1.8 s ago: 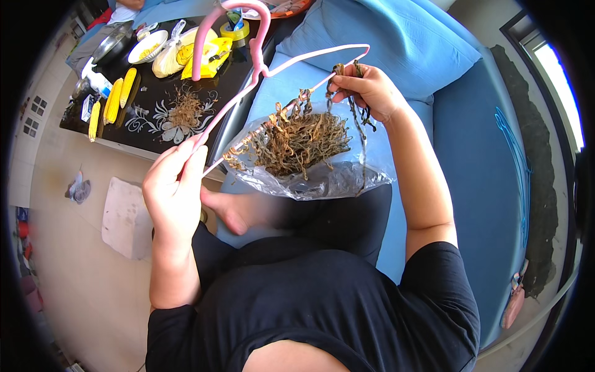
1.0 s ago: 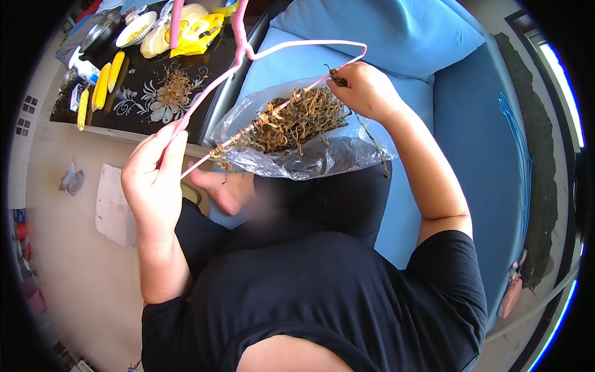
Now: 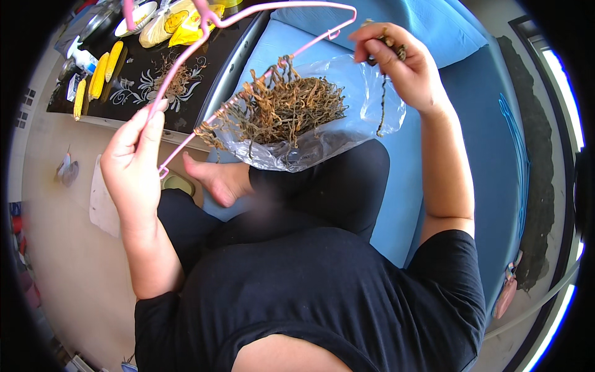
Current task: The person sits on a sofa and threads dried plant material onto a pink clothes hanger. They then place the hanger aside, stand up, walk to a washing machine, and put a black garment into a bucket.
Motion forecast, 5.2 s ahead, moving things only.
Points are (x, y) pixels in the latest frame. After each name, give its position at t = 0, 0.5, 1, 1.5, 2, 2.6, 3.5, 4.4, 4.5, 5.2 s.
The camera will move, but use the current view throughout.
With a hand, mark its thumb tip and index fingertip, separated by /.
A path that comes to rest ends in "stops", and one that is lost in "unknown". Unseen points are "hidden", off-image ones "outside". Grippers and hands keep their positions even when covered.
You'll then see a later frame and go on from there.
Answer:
pink clothes hanger: (228, 51) (201, 44) (207, 42) outside (428, 21) (424, 55) (415, 67) (406, 75) (406, 75) (410, 70)
dark dried plant strand: (386, 70) (291, 102) hidden hidden hidden hidden hidden hidden hidden hidden
bunch of dried plant strands: (258, 102) (245, 95) (257, 91) (298, 62) (354, 77) (366, 94) (371, 91) (367, 108) stops
left hand: (157, 116)/(157, 101) (131, 118)/(130, 100) (123, 110)/(123, 90) (145, 29)/outside outside (329, 51)/(323, 32) (334, 41)/(337, 36) (331, 70)/(322, 70) (329, 73)/(319, 71) (328, 68)/(329, 62)
right hand: (370, 43)/(353, 41) (294, 114)/(280, 89) (315, 117)/(315, 112) (431, 54)/(467, 55) (484, 131)/(467, 138) (466, 173)/(450, 184) (465, 161)/(449, 173) (461, 167)/(446, 180) stops

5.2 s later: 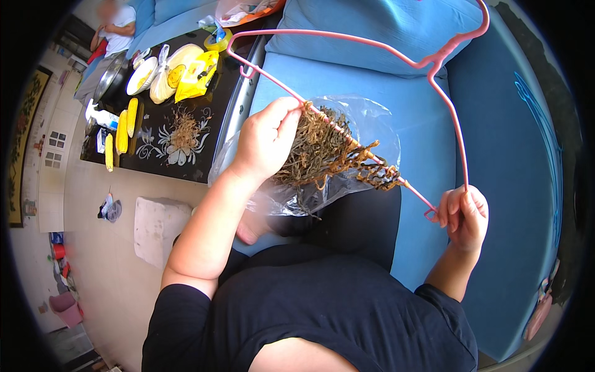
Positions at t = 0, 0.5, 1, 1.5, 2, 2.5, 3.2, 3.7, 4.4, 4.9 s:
pink clothes hanger: (390, 86) (388, 85) (380, 100) (378, 109) (378, 113) (394, 92) (388, 96) (384, 98) (391, 97) (391, 95)
bunch of dried plant strands: (342, 149) (340, 149) (339, 156) (340, 165) (339, 166) (355, 151) (348, 155) (345, 158) (351, 159) (351, 157)
left hand: (298, 114)/(299, 105) (302, 110)/(307, 103) (303, 118)/(298, 117) (301, 127)/(296, 134) (302, 132)/(301, 141) (297, 136)/(295, 134) (317, 123)/(312, 118) (314, 126)/(311, 127) (317, 130)/(312, 129) (315, 124)/(309, 119)

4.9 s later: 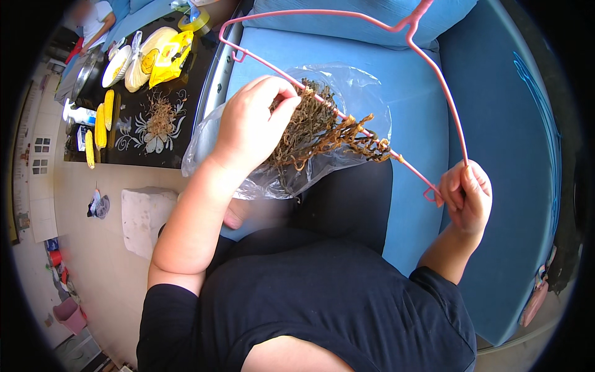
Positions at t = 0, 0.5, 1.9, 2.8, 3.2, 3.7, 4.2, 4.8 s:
pink clothes hanger: (381, 63) (379, 60) (368, 65) (374, 67) (368, 74) (349, 85) (394, 58) (387, 56)
bunch of dried plant strands: (337, 132) (334, 133) (329, 137) (333, 145) (330, 147) (315, 153) (351, 129) (336, 133)
left hand: (294, 96)/(287, 91) (300, 105)/(293, 95) (294, 114)/(280, 111) (274, 98)/(292, 116) (270, 89)/(276, 84) (163, 62)/(204, 58) (294, 118)/(292, 117) (303, 100)/(298, 88)
right hand: (469, 167)/(458, 188) (469, 167)/(458, 190) (466, 172)/(454, 193) (472, 171)/(462, 193) (467, 171)/(456, 193) (451, 170)/(438, 192) (475, 163)/(463, 185) (473, 170)/(463, 193)

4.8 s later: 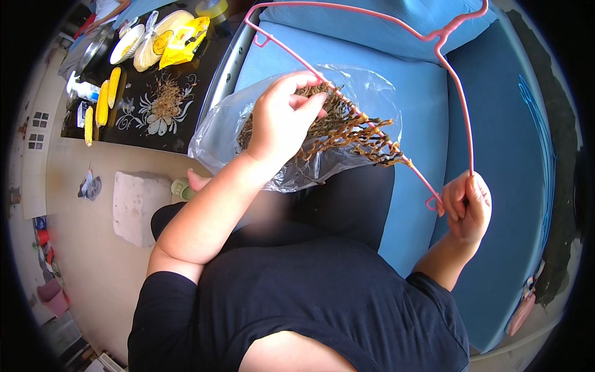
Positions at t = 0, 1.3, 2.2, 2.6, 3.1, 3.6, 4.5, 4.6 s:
pink clothes hanger: (404, 65) (394, 74) (389, 81) (372, 82) (397, 75) (387, 71) (394, 64) (395, 64)
bunch of dried plant strands: (351, 130) (346, 138) (346, 141) (332, 145) (353, 136) (338, 137) (340, 128) (340, 128)
left hand: (321, 96)/(318, 83) (310, 103)/(295, 96) (286, 81)/(286, 78) (295, 81)/(290, 75) (214, 56)/(222, 43) (317, 90)/(313, 86) (327, 112)/(322, 103) (327, 111)/(322, 103)
right hand: (474, 177)/(463, 197) (471, 178)/(462, 198) (466, 177)/(457, 200) (456, 180)/(447, 204) (466, 173)/(456, 197) (466, 179)/(457, 201) (470, 177)/(460, 197) (470, 177)/(460, 197)

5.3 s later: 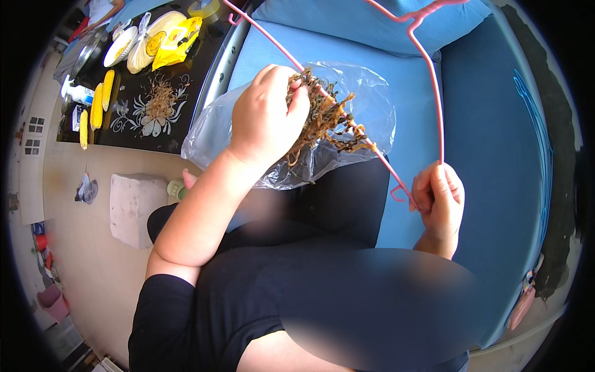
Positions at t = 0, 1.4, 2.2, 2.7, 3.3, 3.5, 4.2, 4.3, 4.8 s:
pink clothes hanger: (377, 56) (382, 73) (373, 86) (397, 71) (367, 82) (373, 79) (385, 74) (386, 72) (355, 90)
bunch of dried plant strands: (311, 107) (288, 92) (253, 66) (286, 114) hidden hidden hidden hidden hidden
long twisted tan dried strand: hidden (341, 194) (343, 199) (360, 216) (347, 219) (351, 218) (353, 219) (354, 220) (341, 218)
left hand: (303, 88)/(295, 84) (309, 91)/(302, 82) (247, 47)/(267, 58) (298, 112)/(294, 99) (321, 96)/(318, 87) (228, 57)/(255, 49) (322, 108)/(316, 101) (320, 104)/(316, 99) (233, 50)/(247, 59)
right hand: (439, 170)/(424, 186) (425, 182)/(387, 166) (416, 183)/(383, 172) (450, 190)/(408, 170) (430, 189)/(392, 177) (431, 187)/(394, 175) (443, 183)/(403, 169) (444, 184)/(404, 172) (417, 182)/(381, 180)

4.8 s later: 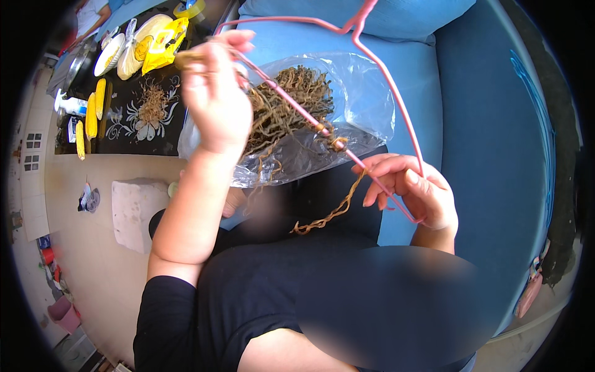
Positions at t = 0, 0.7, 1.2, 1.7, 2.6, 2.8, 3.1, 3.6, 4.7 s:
pink clothes hanger: (342, 76) (420, 64) (413, 55) (371, 43) (353, 43) (343, 49) (338, 55) (304, 59) (310, 60)
twisted orange-brown dried strand: hidden (351, 101) (340, 94) (327, 93) (320, 92) (288, 56) (284, 54) (268, 88) (259, 109)
long twisted tan dried strand: (337, 211) (360, 193) (354, 202) (336, 203) (331, 203) (332, 207) (336, 207) (322, 204) (307, 172)
left hand: (210, 48)/(226, 55) (266, 143)/(286, 125) (283, 135)/(278, 119) (317, 104)/(315, 95) (327, 102)/(326, 84) (297, 65)/(298, 51) (291, 60)/(293, 45) (236, 60)/(257, 66) (190, 75)/(236, 90)
right hand: (414, 169)/(377, 168) (465, 164)/(425, 149) (470, 165)/(423, 151) (445, 161)/(394, 153) (429, 158)/(380, 159) (425, 161)/(377, 163) (420, 164)/(373, 168) (384, 149)/(348, 157) (356, 120)/(325, 140)

